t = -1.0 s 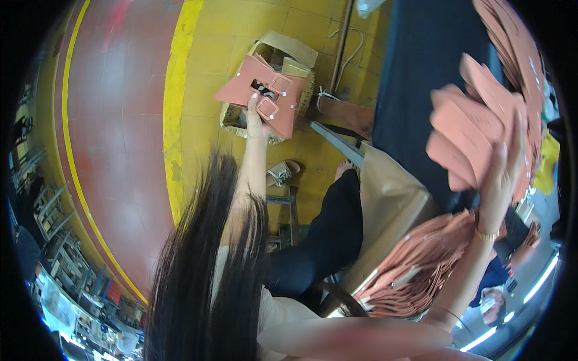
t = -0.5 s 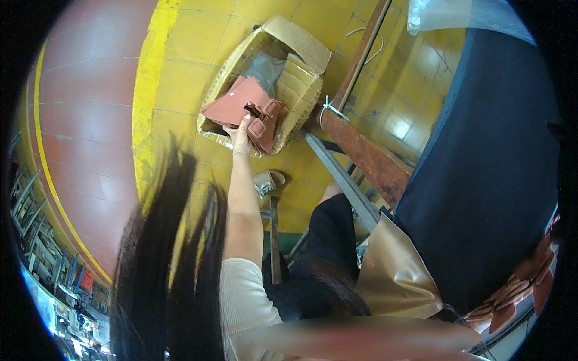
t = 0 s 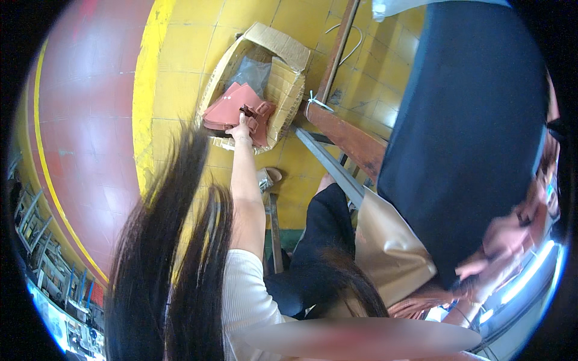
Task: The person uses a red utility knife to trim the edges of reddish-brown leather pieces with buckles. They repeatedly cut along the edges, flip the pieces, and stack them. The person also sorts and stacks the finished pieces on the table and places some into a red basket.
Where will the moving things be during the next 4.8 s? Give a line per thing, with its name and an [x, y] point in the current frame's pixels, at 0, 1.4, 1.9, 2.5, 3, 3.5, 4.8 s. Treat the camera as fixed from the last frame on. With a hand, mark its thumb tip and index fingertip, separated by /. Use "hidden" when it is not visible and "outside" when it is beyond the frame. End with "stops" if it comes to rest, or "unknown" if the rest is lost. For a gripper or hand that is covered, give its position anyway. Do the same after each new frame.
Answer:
tagged bundle of reddish-brown leather pieces: hidden [248, 358] [247, 342] [244, 338] [220, 346] [222, 332] hidden
small olive-green leather stack with two buckles: hidden hidden hidden [244, 337] [244, 337] [243, 329] [226, 330]
left hand: [244, 112]/[224, 132] outside [269, 347]/[270, 354] [268, 344]/[269, 348] [266, 351]/[266, 354] [266, 348]/[266, 352] [268, 346]/[267, 350]
right hand: [518, 228]/[537, 204] [262, 345]/[264, 340] [244, 337]/[241, 337] [242, 332]/[241, 335] [219, 355]/[213, 351] [234, 324]/[226, 324] [218, 341]/[215, 339]

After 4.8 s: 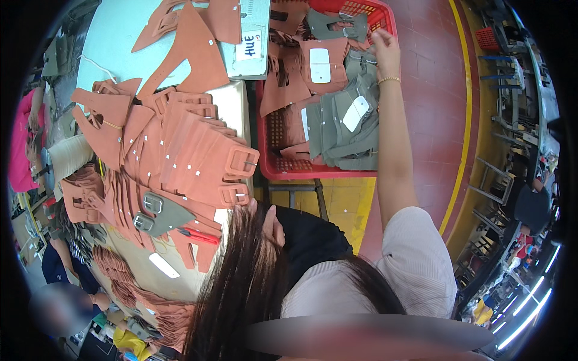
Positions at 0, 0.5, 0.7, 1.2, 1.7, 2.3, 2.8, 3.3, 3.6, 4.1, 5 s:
tagged bundle of olive-green leather pieces: [340, 117] [340, 117] [340, 117] [340, 117] [340, 117] [334, 123] [334, 123] [362, 68] [368, 55] [299, 70] [283, 85]
tagged bundle of reddish-brown leather pieces: [295, 131] [295, 131] [295, 131] [295, 131] [295, 131] [295, 131] [295, 131] [295, 131] [295, 131] [295, 131] [328, 72]
right hand: [373, 34]/[377, 31] [368, 65]/[368, 63] [363, 64]/[363, 61] [371, 74]/[367, 67] [349, 103]/[326, 88] [355, 117]/[333, 94] [362, 121]/[342, 99] [393, 96]/[403, 72] [381, 61]/[399, 44] [320, 51]/[339, 42] [350, 84]/[348, 71]

